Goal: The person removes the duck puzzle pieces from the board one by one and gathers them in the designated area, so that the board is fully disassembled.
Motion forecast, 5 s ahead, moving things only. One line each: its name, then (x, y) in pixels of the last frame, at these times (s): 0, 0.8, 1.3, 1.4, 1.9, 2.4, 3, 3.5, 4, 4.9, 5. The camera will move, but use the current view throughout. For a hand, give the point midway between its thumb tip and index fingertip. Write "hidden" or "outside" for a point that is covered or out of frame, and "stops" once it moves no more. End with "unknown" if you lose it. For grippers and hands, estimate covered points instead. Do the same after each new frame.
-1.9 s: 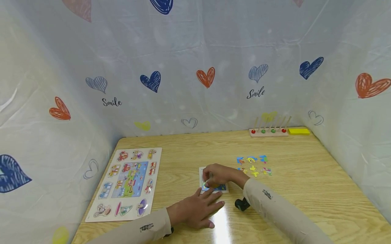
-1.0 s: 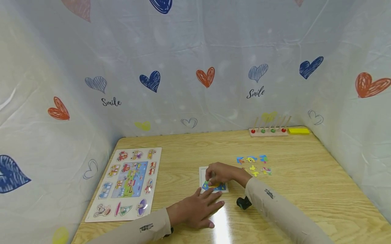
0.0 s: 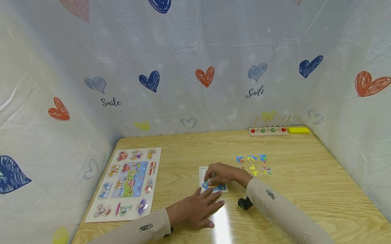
blue and green corner puzzle piece: (206, 185) (208, 179) (215, 174) (218, 174) (228, 175) (235, 179) (241, 182) (242, 184) stops
right hand: (206, 184) (207, 180) (214, 175) (215, 176) (223, 180) (230, 182) (238, 183) (240, 184) (243, 186) stops

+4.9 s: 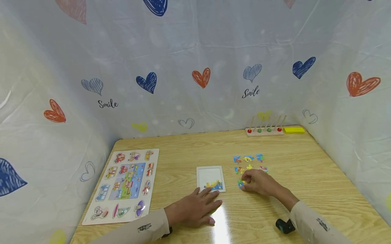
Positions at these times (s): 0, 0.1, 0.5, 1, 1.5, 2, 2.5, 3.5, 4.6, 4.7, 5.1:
right hand: (241, 186) (240, 185) (236, 184) (229, 183) (223, 180) (214, 182) (213, 185) (209, 187) (208, 185) (209, 185) (210, 180)

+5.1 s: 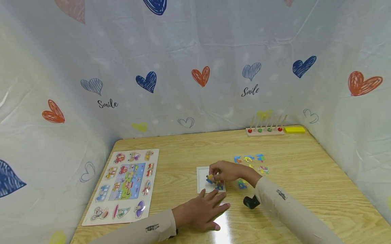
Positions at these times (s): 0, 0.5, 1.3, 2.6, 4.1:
yellow and blue edge puzzle piece: (211, 180) (216, 176) (223, 175) (237, 178) (255, 183)
right hand: (210, 181) (214, 178) (222, 175) (238, 175) (256, 184)

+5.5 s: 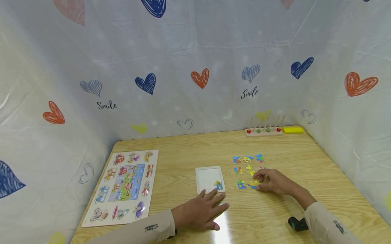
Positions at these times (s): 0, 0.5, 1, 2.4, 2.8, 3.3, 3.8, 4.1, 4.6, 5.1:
blue and yellow corner puzzle piece: (219, 186) (219, 186) (219, 186) (218, 185) (218, 185) (217, 185) (216, 184) (219, 182) (228, 180) (236, 178)
left hand: (224, 217) (219, 214) (210, 209) (210, 208) unknown
right hand: (254, 184) (248, 182) (236, 182) (215, 185) (215, 186) (214, 185) (214, 182) (217, 180) (225, 177) (234, 176)

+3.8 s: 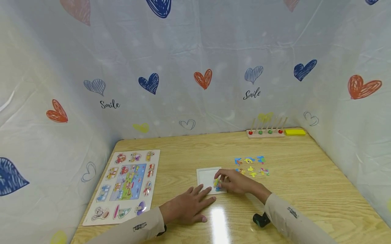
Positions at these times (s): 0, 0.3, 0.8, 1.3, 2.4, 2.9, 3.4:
blue and yellow corner puzzle piece: (218, 184) (221, 183) (229, 181) (238, 180) (259, 181) (266, 182) hidden
right hand: (216, 183) (219, 181) (226, 178) (236, 178) (257, 177) (263, 179) unknown

